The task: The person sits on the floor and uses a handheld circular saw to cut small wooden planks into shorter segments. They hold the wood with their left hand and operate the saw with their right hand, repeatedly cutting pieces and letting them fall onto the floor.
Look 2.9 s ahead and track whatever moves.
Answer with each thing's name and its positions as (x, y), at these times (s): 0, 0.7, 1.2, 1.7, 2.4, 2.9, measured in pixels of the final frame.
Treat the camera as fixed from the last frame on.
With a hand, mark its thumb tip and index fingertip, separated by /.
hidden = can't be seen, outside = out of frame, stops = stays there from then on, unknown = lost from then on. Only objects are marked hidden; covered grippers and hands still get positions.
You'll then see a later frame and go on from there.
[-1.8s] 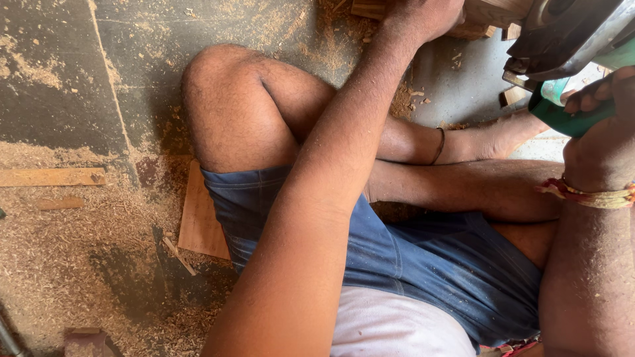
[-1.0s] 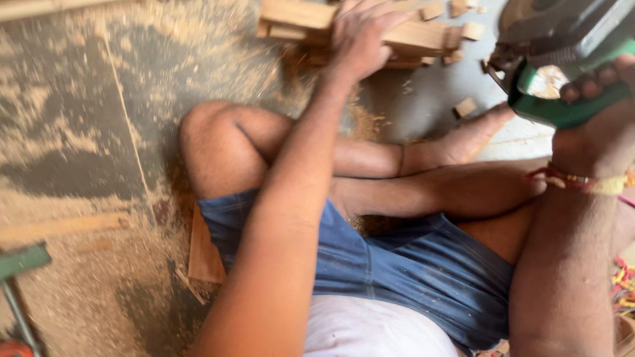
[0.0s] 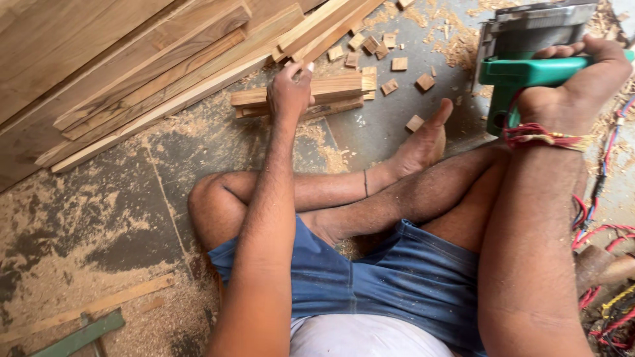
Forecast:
green handheld circular saw: (536, 58) (544, 62) (541, 64) (521, 70) (425, 87) (420, 84)
short reddish-brown wooden plank: (298, 91) (298, 84) (318, 94) (317, 98) (324, 87) (332, 82)
left hand: (312, 69)/(304, 60) (299, 110)/(296, 91) (293, 108)/(305, 78) (344, 107)/(343, 72) (338, 86)/(353, 71) (343, 83)/(358, 66)
right hand: (594, 36)/(589, 48) (600, 43)/(596, 53) (600, 42)/(592, 49) (563, 51)/(564, 58) (434, 105)/(435, 101) (432, 110)/(429, 93)

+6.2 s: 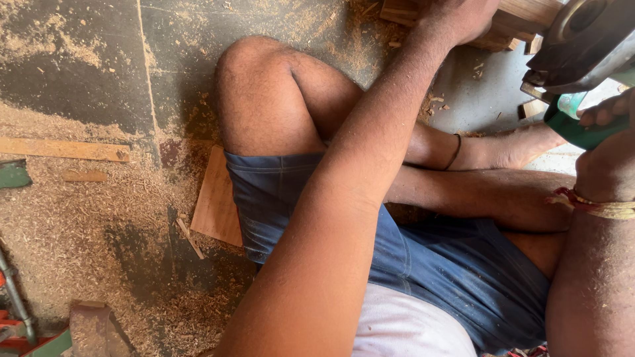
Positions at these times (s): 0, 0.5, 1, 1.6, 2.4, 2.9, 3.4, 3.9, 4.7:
green handheld circular saw: (590, 55) (586, 52) (603, 47) outside outside outside outside outside outside
short reddish-brown wooden plank: (496, 5) (479, 2) outside outside outside (431, 14) (419, 1) outside outside
right hand: (617, 95)/(602, 101) outside/(619, 85) outside/(620, 101) outside outside outside outside outside outside

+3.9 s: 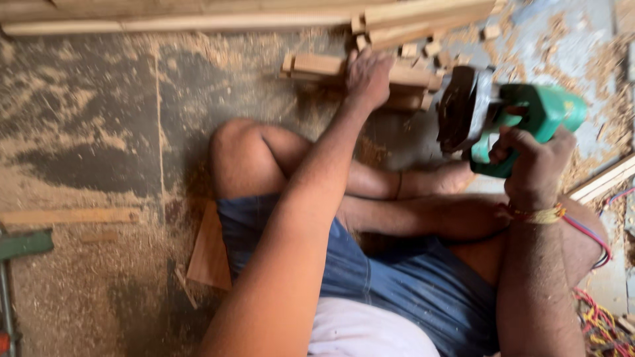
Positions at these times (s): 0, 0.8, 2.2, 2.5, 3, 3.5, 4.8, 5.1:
green handheld circular saw: (501, 117) (492, 118) (482, 116) (493, 101) (535, 116) (548, 122) (556, 125) (553, 125)
short reddish-brown wooden plank: (362, 70) (366, 75) (366, 76) (365, 77) (384, 17) (345, 92) (357, 90) (352, 90)
left hand: (378, 77)/(389, 64) (384, 75)/(390, 69) (389, 73)/(395, 68) (384, 76)/(395, 69) (380, 51)/(365, 31) (323, 87)/(304, 64) (374, 108)/(411, 82) (373, 96)/(406, 73)
right hand: (509, 131)/(510, 116) (496, 132)/(497, 112) (483, 127)/(485, 109) (500, 116)/(502, 97) (541, 122)/(547, 106) (552, 130)/(560, 111) (561, 133)/(566, 116) (561, 135)/(567, 113)

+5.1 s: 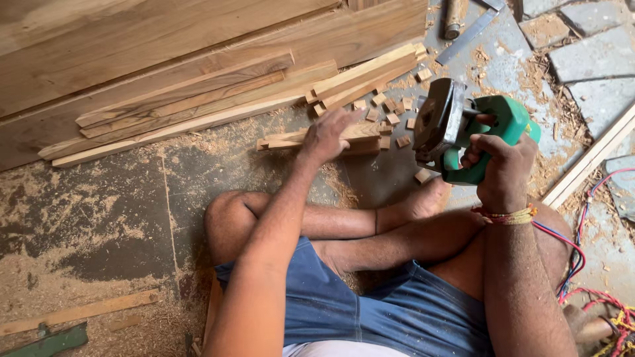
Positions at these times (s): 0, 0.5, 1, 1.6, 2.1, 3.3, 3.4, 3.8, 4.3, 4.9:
green handheld circular saw: (471, 129) (470, 131) (450, 136) (437, 140) (445, 136) (489, 135) (495, 129) (489, 126) stops
short reddish-brown wooden plank: (322, 136) (324, 131) (334, 123) (338, 123) (338, 122) (309, 130) stops
left hand: (342, 137)/(362, 112) (355, 142)/(355, 114) (355, 133)/(363, 108) (351, 124)/(364, 108) (353, 127)/(368, 109) (337, 141)/(342, 113) (339, 141)/(340, 109) (335, 143)/(338, 110) stops
right hand: (479, 136)/(480, 117) (477, 138)/(477, 122) (459, 148)/(456, 129) (447, 151)/(442, 134) (454, 143)/(451, 125) (527, 124)/(527, 131) (535, 121)/(534, 129) (531, 118)/(528, 124) stops

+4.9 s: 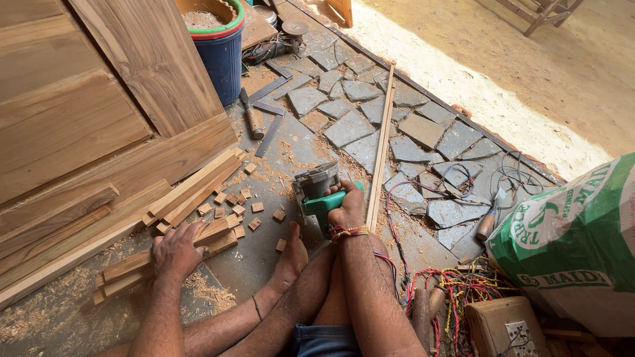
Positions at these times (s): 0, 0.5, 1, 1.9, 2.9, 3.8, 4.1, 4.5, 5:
green handheld circular saw: (322, 193) (322, 194) (306, 193) (289, 209) (289, 206) (284, 208) (282, 208) (283, 195) (301, 195)
short reddish-brown wooden plank: (169, 250) (174, 245) (204, 229) (216, 217) (219, 218) (217, 220) (217, 219) (217, 216) (165, 260)
left hand: (205, 253)/(199, 222) (211, 246)/(206, 220) (231, 234)/(222, 216) (227, 221)/(222, 216) (232, 220)/(222, 218) (225, 221)/(223, 205) (228, 220)/(227, 202) (223, 222)/(229, 206) (197, 251)/(196, 240)
right hand: (343, 179)/(342, 184) (343, 182)/(343, 185) (314, 193)/(311, 184) (304, 210)/(298, 205) (305, 208)/(302, 202) (299, 208)/(294, 200) (293, 208)/(288, 198) (297, 193)/(294, 191) (305, 195)/(302, 185)

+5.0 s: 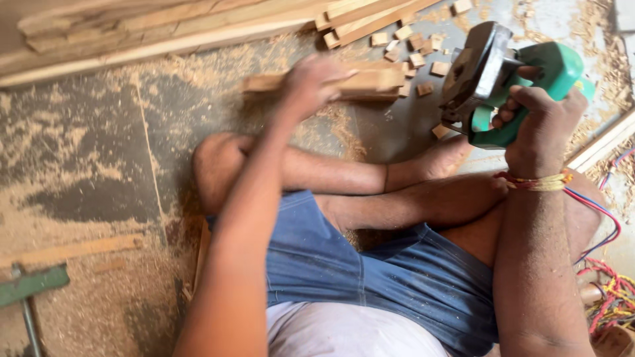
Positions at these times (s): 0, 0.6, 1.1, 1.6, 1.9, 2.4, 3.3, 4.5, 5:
green handheld circular saw: (511, 84) (500, 89) (479, 94) (471, 92) (472, 90) (474, 85) (471, 77) (540, 76) (533, 80)
short reddish-brown wooden plank: (303, 84) (313, 121) stops
short pale wooden plank with notched ends: (352, 82) (343, 77) (348, 70) (354, 69) (355, 67) (357, 67) (357, 67) (335, 77) (338, 80)
left hand: (339, 91)/(342, 79) (381, 83)/(387, 63) (391, 81)/(397, 58) (393, 79)/(398, 57) (394, 79)/(400, 57) (392, 76)/(402, 57) (384, 73)/(402, 61) (337, 67)/(328, 49) (349, 95)/(355, 75)
right hand: (520, 88)/(524, 71) (512, 99)/(510, 76) (486, 100)/(484, 81) (482, 98)/(478, 79) (483, 98)/(479, 77) (483, 94)/(483, 86) (483, 85)/(479, 64) (551, 86)/(555, 63) (540, 89)/(542, 68)

